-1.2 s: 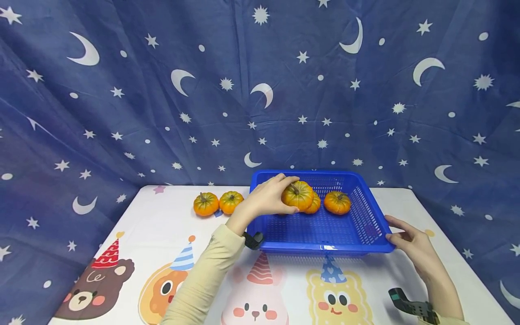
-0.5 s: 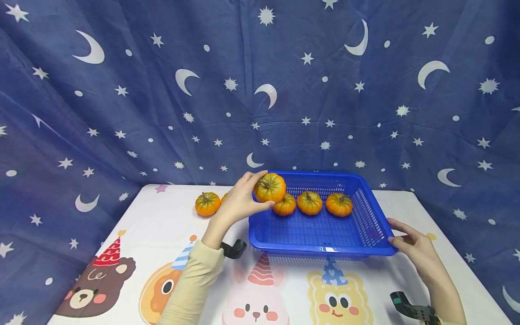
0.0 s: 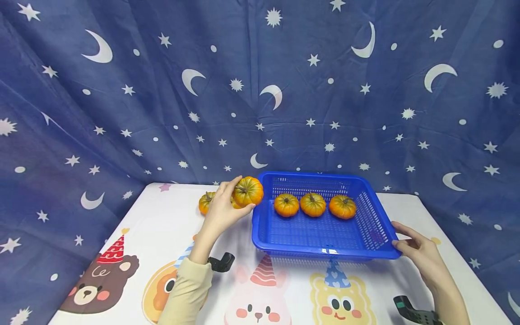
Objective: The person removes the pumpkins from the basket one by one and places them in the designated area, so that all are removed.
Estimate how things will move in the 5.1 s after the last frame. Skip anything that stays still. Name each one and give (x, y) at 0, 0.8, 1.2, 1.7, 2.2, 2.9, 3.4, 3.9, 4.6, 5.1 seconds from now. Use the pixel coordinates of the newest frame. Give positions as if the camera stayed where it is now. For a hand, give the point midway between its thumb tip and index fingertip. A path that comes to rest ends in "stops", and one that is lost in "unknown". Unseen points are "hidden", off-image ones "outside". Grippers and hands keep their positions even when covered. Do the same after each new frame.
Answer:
small orange pumpkin: (248, 192) (218, 188) (203, 187) (192, 191) (186, 194) (184, 199) stops
left hand: (247, 191) (217, 187) (201, 187) (189, 191) (184, 194) (182, 199) (183, 200) (183, 200) (175, 194) (177, 188)

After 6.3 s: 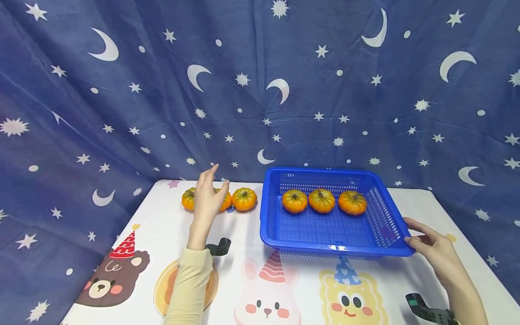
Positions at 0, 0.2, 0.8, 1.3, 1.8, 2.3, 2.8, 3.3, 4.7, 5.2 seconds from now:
left hand: (223, 173) (228, 170) (252, 161) (279, 159) (293, 165) (298, 172) (299, 179) (299, 188) (299, 198) (301, 195)

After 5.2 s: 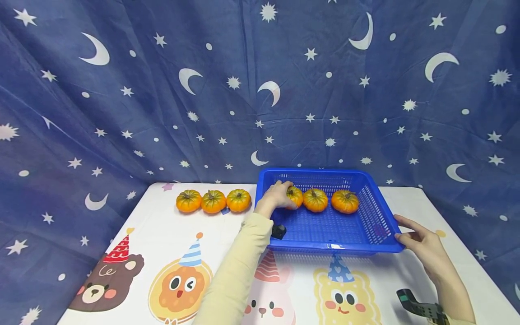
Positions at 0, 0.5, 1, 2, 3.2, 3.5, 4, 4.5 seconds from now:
small orange pumpkin: (292, 198) (295, 189) (296, 185) (290, 179) (245, 197) (237, 202) (236, 212) (238, 219)
left hand: (294, 195) (296, 188) (297, 183) (293, 177) (246, 194) (239, 199) (236, 210) (239, 217)

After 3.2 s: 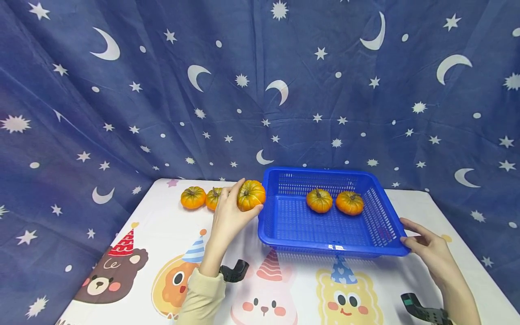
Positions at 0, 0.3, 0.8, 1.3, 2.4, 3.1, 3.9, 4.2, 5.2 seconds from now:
small orange pumpkin: (251, 196) (243, 201) (241, 211) (242, 217) (240, 219) stops
left hand: (252, 192) (244, 198) (241, 208) (244, 215) (240, 217) (236, 213) (236, 203) (241, 198) (279, 172)

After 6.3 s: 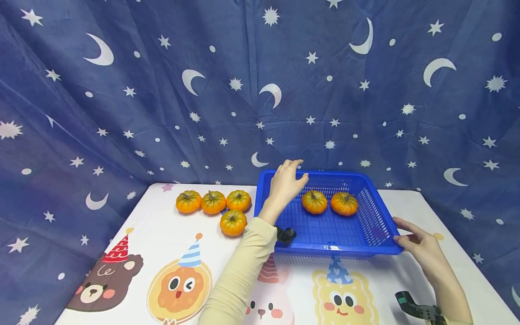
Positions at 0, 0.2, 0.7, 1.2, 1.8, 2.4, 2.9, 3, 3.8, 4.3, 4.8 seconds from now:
small orange pumpkin: (314, 202) (314, 202) (314, 202) (314, 202) (314, 202) (317, 203) (316, 203) (316, 203) (320, 192) (325, 183) (326, 173)
left hand: (304, 167) (307, 170) (309, 174) (315, 183) (317, 193) (317, 200) (316, 201) (316, 202) (320, 191) (326, 181) (326, 171)

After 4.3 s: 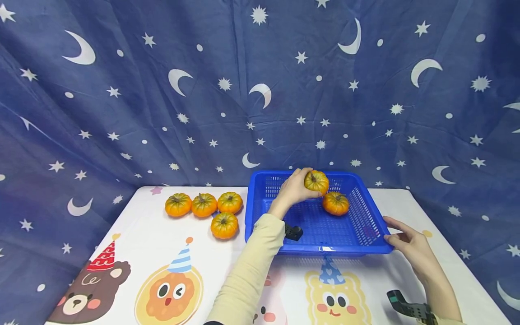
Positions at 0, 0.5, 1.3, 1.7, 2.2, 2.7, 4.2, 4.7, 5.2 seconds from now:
small orange pumpkin: (316, 183) (317, 173) (305, 174) (293, 179) (270, 185) (246, 196) (204, 211) (196, 217) (196, 223)
left hand: (317, 182) (317, 172) (305, 172) (292, 178) (269, 183) (246, 194) (203, 210) (193, 216) (193, 221)

